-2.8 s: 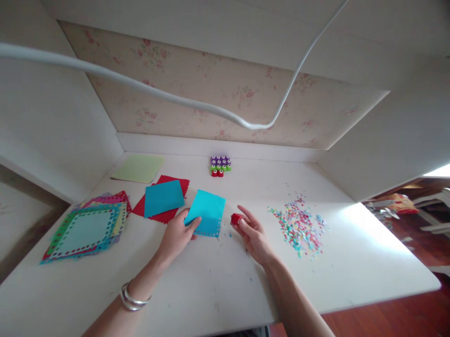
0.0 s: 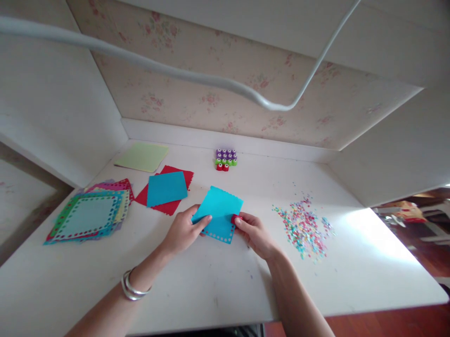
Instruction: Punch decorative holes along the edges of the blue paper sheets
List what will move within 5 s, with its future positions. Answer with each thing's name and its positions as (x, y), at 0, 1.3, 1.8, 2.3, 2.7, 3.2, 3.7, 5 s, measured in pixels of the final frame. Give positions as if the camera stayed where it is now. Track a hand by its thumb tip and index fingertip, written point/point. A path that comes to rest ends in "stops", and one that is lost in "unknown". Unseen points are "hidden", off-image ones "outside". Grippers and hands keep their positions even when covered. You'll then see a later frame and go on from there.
blue paper sheet with punched edges: (219, 213) (219, 215) (220, 215) (219, 212) (218, 212) (219, 212) (220, 214) (208, 222)
small red craft punch: (236, 220) (236, 221) (237, 221) (237, 218) (238, 219) (239, 219) (239, 220) (255, 206)
right hand: (236, 219)/(229, 219) (233, 216)/(238, 227) (234, 217)/(241, 228) (238, 214)/(236, 222) (237, 216)/(236, 221) (239, 217)/(237, 220) (238, 217)/(239, 223) (256, 207)/(258, 201)

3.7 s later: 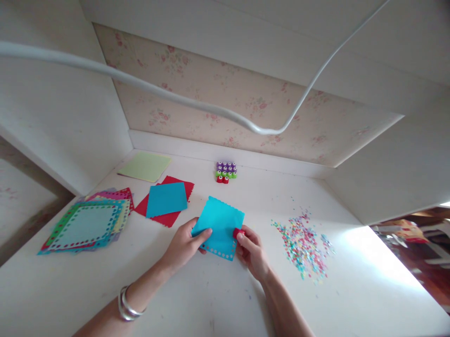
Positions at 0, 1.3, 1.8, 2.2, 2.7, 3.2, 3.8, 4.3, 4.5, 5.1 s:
blue paper sheet with punched edges: (220, 227) (208, 235) (213, 236) (211, 230) (214, 228) (214, 216) (211, 218) (210, 217) (210, 218) (210, 213)
small red craft punch: (238, 234) (254, 220) (258, 211) stops
left hand: (212, 227)/(212, 221) (206, 230)/(206, 221) (209, 227)/(210, 219) (208, 223)/(208, 213) (206, 222)/(197, 207) (218, 230)/(217, 243) (215, 230)/(214, 244) (209, 223)/(209, 234) (207, 223)/(208, 234) (211, 226)/(211, 239)
right hand: (238, 232)/(238, 238) (255, 221)/(257, 215) (259, 208)/(258, 205) (236, 228)/(226, 221) (235, 231)/(233, 230) (221, 237)/(212, 232) (218, 237)/(215, 232) (249, 231)/(249, 228) (281, 233)/(281, 233) (215, 246)/(210, 228)

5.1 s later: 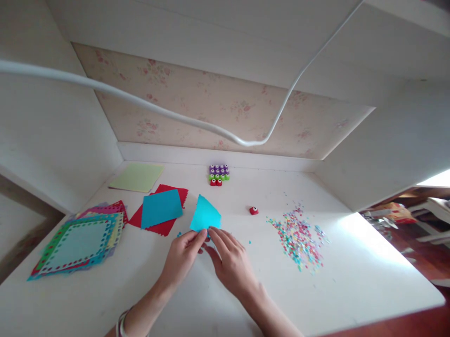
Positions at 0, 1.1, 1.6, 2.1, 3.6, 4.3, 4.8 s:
blue paper sheet with punched edges: (205, 217) (202, 225) (202, 220) (206, 223) (211, 233) stops
small red craft punch: (219, 183) (220, 182) (226, 209) (235, 220) (227, 229) stops
left hand: (207, 230)/(208, 243) (194, 221)/(195, 218) (195, 220)/(194, 213) (199, 223)/(198, 218) (204, 228)/(204, 226) stops
right hand: (212, 250)/(205, 232) (220, 184)/(219, 179) (229, 207)/(228, 201) (239, 219)/(235, 213) (228, 228)/(226, 232) stops

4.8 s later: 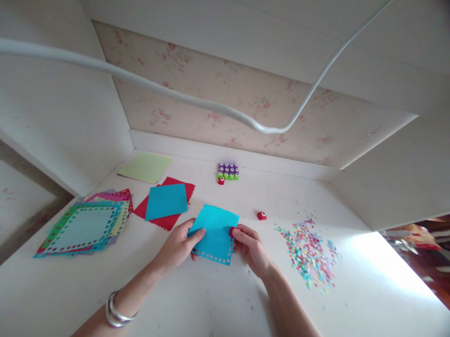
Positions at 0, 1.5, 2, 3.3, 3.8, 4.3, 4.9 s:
blue paper sheet with punched edges: (214, 234) (214, 233) (213, 230) stops
small red craft punch: (234, 232) (235, 233) (236, 236) (251, 233) (260, 228) (293, 219) (274, 210)
left hand: (208, 227)/(208, 225) (208, 226)/(206, 221) (206, 225)/(205, 221) (203, 222)/(201, 221) (203, 222)/(201, 220) (202, 223)/(202, 221) (203, 224)/(203, 216)
right hand: (233, 230)/(233, 237) (231, 232)/(232, 240) (234, 236)/(229, 234) (254, 240)/(246, 228) (265, 227)/(255, 223) (292, 218)/(288, 215) (276, 205)/(273, 207)

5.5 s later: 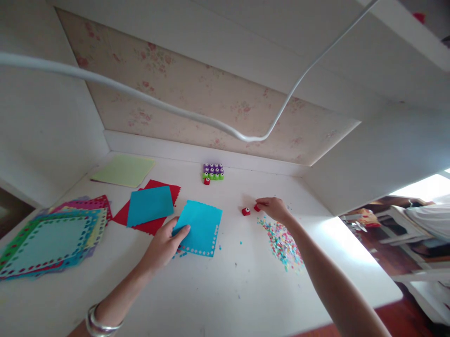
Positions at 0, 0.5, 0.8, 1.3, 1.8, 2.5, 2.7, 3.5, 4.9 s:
small red craft punch: (207, 182) (207, 182) (207, 182) (207, 182) (207, 182) (214, 195) (221, 214) (223, 218) (220, 225)
right hand: (261, 205)/(255, 204) (251, 209)/(243, 209) (248, 207)/(244, 207) (257, 207)/(250, 208) (233, 193)/(228, 190) (215, 197)/(215, 189) (226, 214)/(223, 207) (226, 220)/(221, 213) (221, 225)/(217, 228)

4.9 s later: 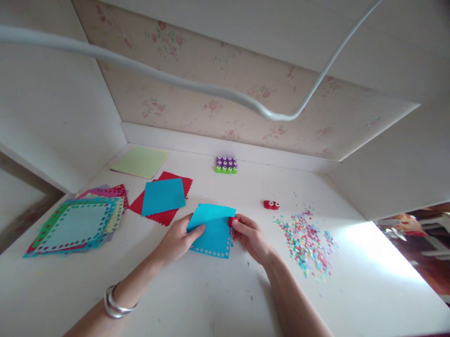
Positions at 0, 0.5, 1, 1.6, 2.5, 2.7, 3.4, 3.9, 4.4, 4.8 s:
small red craft punch: (232, 222) (232, 223) (232, 224) (231, 224) (232, 224) (233, 225) (233, 225) (242, 222) (288, 211) (290, 205)
right hand: (233, 221)/(229, 224) (230, 223)/(230, 227) (230, 224)/(230, 228) (230, 223)/(230, 228) (229, 224)/(231, 229) (229, 224)/(233, 230) (229, 224)/(232, 230) (242, 221)/(236, 216) (287, 216)/(289, 206) (291, 210)/(287, 204)

